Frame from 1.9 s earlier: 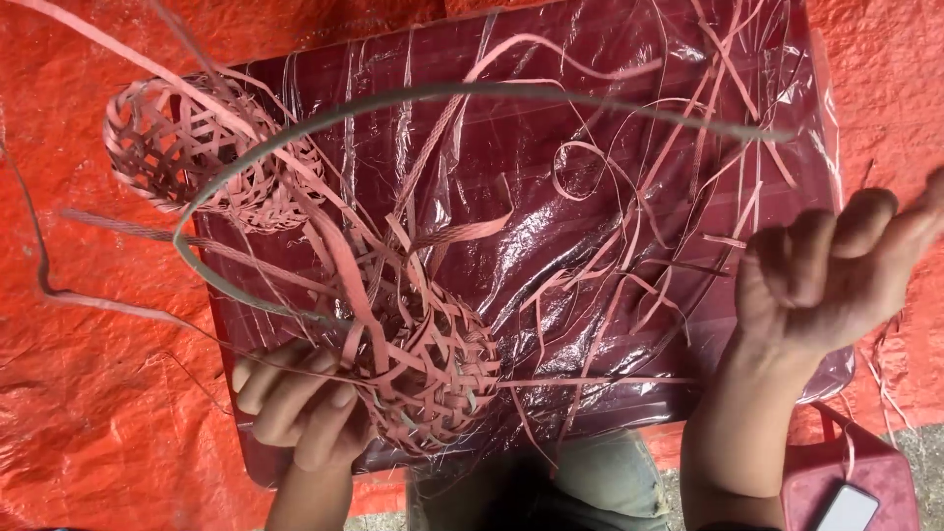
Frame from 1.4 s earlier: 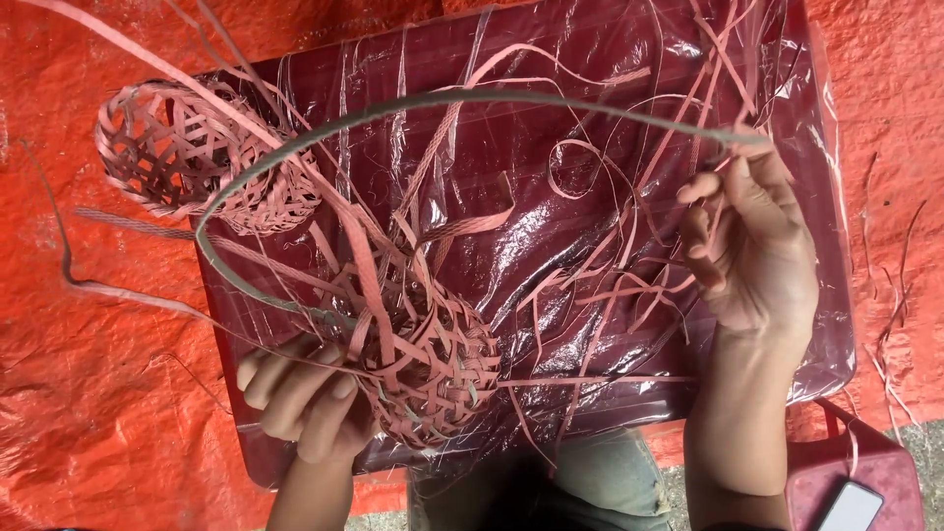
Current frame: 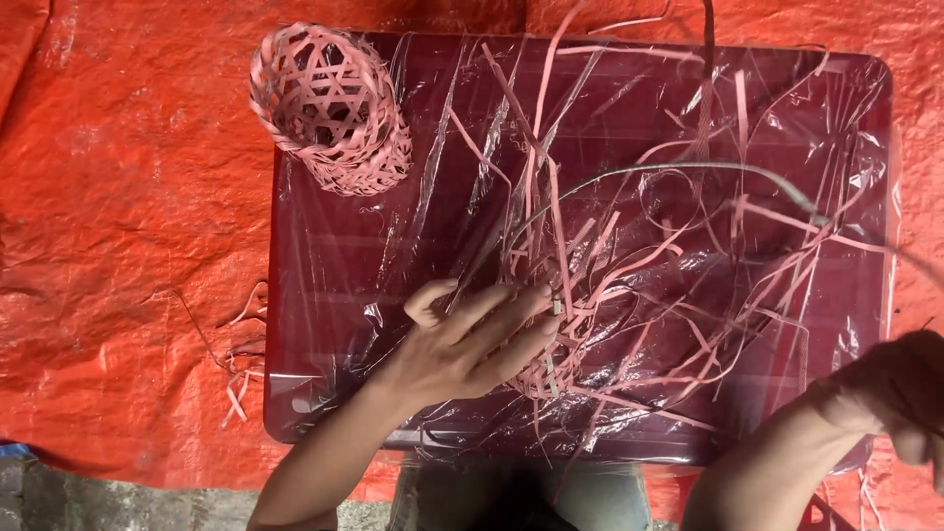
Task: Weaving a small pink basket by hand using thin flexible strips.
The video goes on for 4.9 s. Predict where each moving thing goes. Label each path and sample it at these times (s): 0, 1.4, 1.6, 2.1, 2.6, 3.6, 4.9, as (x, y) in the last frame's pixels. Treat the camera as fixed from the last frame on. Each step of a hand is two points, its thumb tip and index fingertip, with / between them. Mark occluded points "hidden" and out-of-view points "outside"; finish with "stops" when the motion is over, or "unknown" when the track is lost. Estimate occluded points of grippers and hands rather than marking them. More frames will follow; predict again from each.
unfinished pink woven basket: (549, 336) (563, 340) (563, 340) (557, 342) (555, 346) (563, 349) (567, 342)
long pink weaving strip: (900, 254) (792, 174) (804, 244) (719, 321) (761, 370) (787, 405) (824, 270)
left hand: (516, 331)/(555, 320) (549, 335)/(567, 314) (530, 327)/(572, 318) (537, 330)/(566, 336) (545, 342)/(567, 334) (543, 346)/(572, 337) (539, 334)/(574, 330)
right hand: outside/(923, 387) (658, 337)/(652, 316) (622, 323)/(615, 322) (615, 303)/(605, 309) (602, 304)/(591, 305) (618, 305)/(599, 307) (608, 300)/(608, 302)

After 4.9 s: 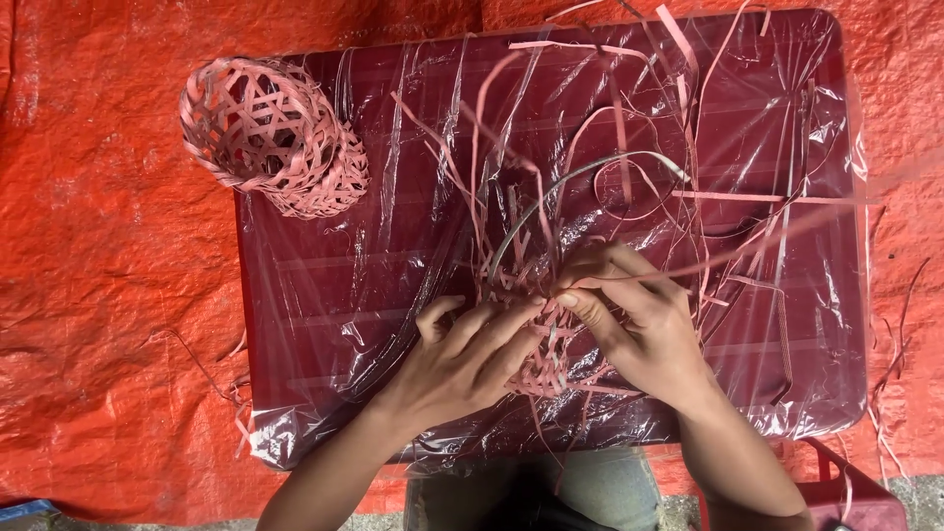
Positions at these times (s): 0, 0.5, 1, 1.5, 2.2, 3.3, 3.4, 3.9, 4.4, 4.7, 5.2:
unfinished pink woven basket: (534, 342) (531, 341) (528, 346) (521, 351) (528, 359) (522, 361) stops
long pink weaving strip: (767, 240) (760, 242) (763, 232) (731, 215) hidden (766, 290) (689, 264) (368, 160) (218, 271) (546, 185) (735, 396)
left hand: (506, 338)/(538, 330) (528, 368)/(538, 339) (560, 417)/(530, 327) (547, 416)/(515, 337) (543, 462)/(523, 354) (545, 415)/(527, 341) (544, 421)/(527, 336) (544, 413)/(521, 342) (546, 410)/(521, 347) (547, 414)/(526, 312) (543, 405)/(532, 314)
right hand: (566, 296)/(566, 298) (570, 298)/(566, 308) (571, 313)/(550, 299) (576, 322)/(564, 311) (570, 314)/(563, 299) (565, 315)/(553, 296) (567, 314)/(554, 293) (561, 327)/(550, 315) (548, 335)/(545, 319) (561, 323)/(545, 316) (574, 309)/(551, 314)

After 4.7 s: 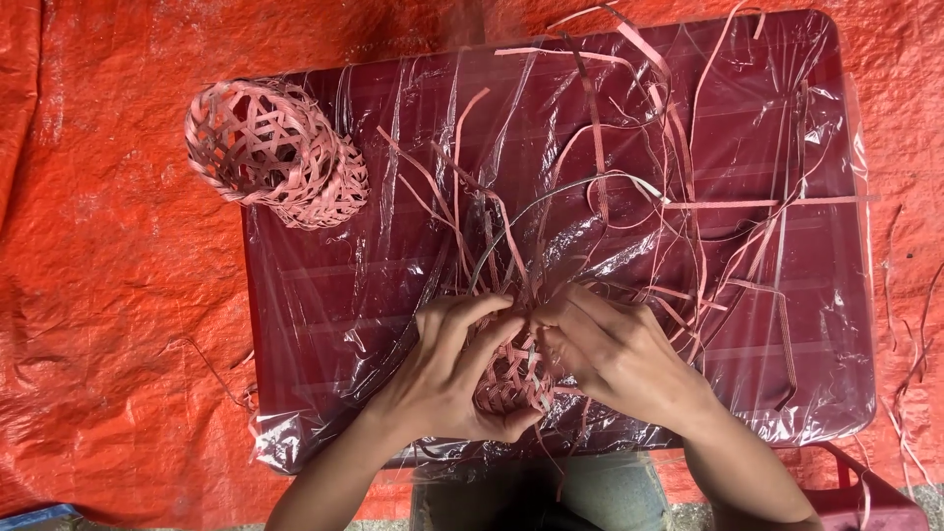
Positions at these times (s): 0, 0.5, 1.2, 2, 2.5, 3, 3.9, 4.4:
long pink weaving strip: (534, 192) (722, 398) hidden hidden (647, 298) (541, 162) (619, 257) (665, 340)
left hand: (538, 417)/(516, 316) (535, 408)/(522, 318) (532, 410)/(522, 329) (510, 312)/(516, 307) (508, 307)/(509, 305) (516, 349)/(525, 308) (497, 362)/(510, 306) (491, 365)/(501, 319)
right hand: (552, 328)/(535, 320) (564, 313)/(540, 318) (559, 315)/(542, 326) (548, 329)/(541, 332) (523, 334)/(530, 335) (540, 332)/(549, 328) (531, 315)/(530, 319) (526, 318)/(517, 323)

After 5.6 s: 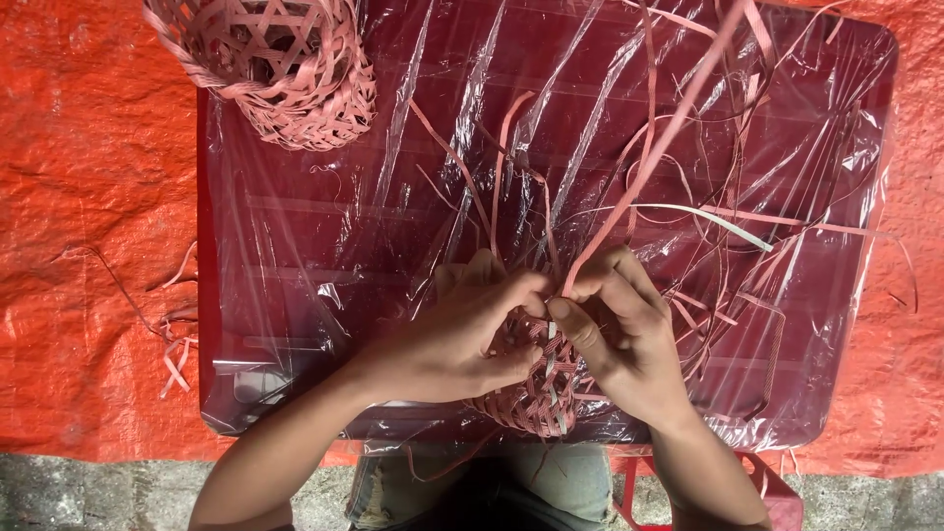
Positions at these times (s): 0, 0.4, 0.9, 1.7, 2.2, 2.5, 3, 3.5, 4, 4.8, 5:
long pink weaving strip: (659, 148) (673, 150) (744, 172) (723, 160) (711, 153) (691, 154) (693, 156) (658, 155) (578, 152) (549, 151) (544, 151)
left hand: (525, 363)/(546, 311) (515, 364)/(540, 315) (529, 399)/(536, 307) (528, 386)/(538, 323) (540, 390)/(538, 325) (535, 384)/(533, 325) (534, 386)/(527, 337) (534, 385)/(546, 316) (547, 398)/(566, 282) (535, 379)/(557, 293) (534, 379)/(547, 297)
right hand: (557, 309)/(566, 315) (549, 319)/(564, 323) (551, 330)/(556, 311) (540, 333)/(548, 309) (553, 317)/(551, 299) (559, 310)/(547, 304) (555, 312)/(544, 300) (543, 317)/(534, 301) (548, 321)/(541, 306) (550, 362)/(537, 298) (548, 371)/(535, 302)

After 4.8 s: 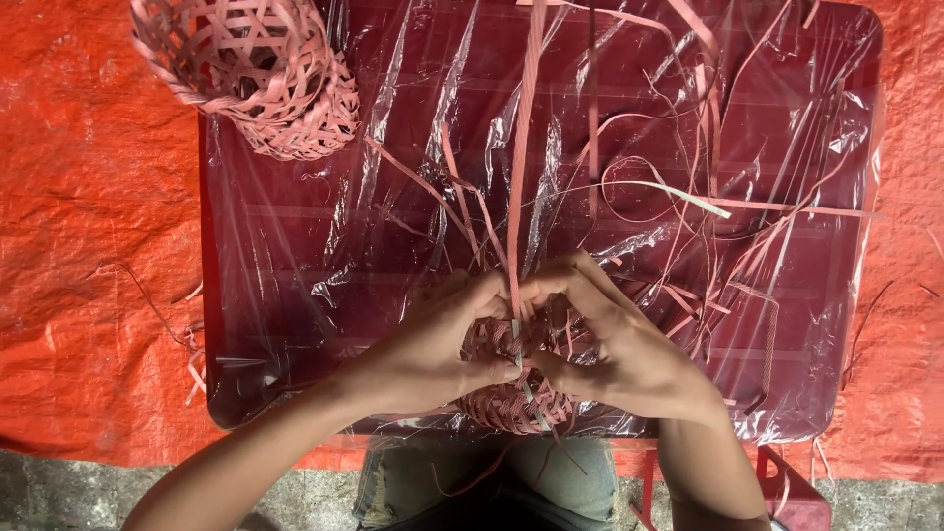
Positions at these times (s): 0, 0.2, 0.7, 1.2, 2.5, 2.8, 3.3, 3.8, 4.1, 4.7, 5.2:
unfinished pink woven basket: (516, 369) (515, 368) (521, 373) (521, 371) (522, 368) (526, 372) (537, 374) (531, 386) (531, 369) (539, 352) (543, 361)
long pink weaving strip: (521, 155) (518, 155) (534, 160) (543, 161) (554, 162) (511, 163) (515, 164) (502, 170) (533, 169) (474, 158) (462, 157)
left hand: (516, 376)/(538, 292) (516, 376)/(529, 296) (519, 375)/(519, 323) (517, 373)/(515, 324) (520, 370)/(535, 320) (524, 375)/(546, 302) (534, 341)/(497, 269) (533, 353)/(507, 269) (503, 350)/(529, 313) (525, 329)/(506, 287) (529, 339)/(522, 316)
right hand: (531, 359)/(512, 296) (531, 368)/(513, 300) (534, 370)/(517, 296) (537, 371)/(519, 310) (535, 375)/(517, 300) (538, 368)/(515, 313) (546, 369)/(521, 314) (532, 380)/(514, 319) (536, 356)/(534, 306) (562, 338)/(564, 313) (555, 355)/(560, 356)

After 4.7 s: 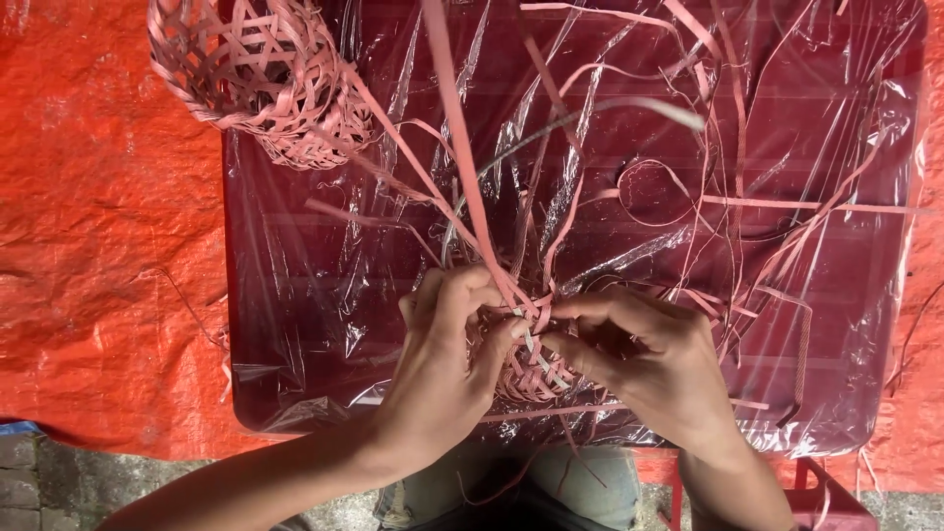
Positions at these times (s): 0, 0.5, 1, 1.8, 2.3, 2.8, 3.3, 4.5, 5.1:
unfinished pink woven basket: (531, 354) (535, 363) (536, 368) (532, 365) (534, 359) (522, 347) (513, 348) (516, 345) (503, 316)
long pink weaving strip: (463, 159) (449, 159) (388, 166) (407, 162) (443, 161) (442, 159) (465, 166) (518, 128) (375, 143)
left hand: (517, 331)/(499, 289) (519, 341)/(513, 318) (523, 345)/(515, 311) (529, 325)/(505, 312) (533, 325)/(525, 274) (498, 279)/(505, 284) (496, 289)/(499, 299) (512, 315)/(510, 302) (488, 300)/(483, 287)
right hand: (554, 340)/(557, 315) (549, 358)/(552, 359) (548, 367)/(550, 357) (545, 362)/(549, 355) (545, 352)/(546, 344) (545, 339)/(545, 339) (540, 336)/(541, 337) (564, 334)/(558, 319) (524, 335)/(540, 320)

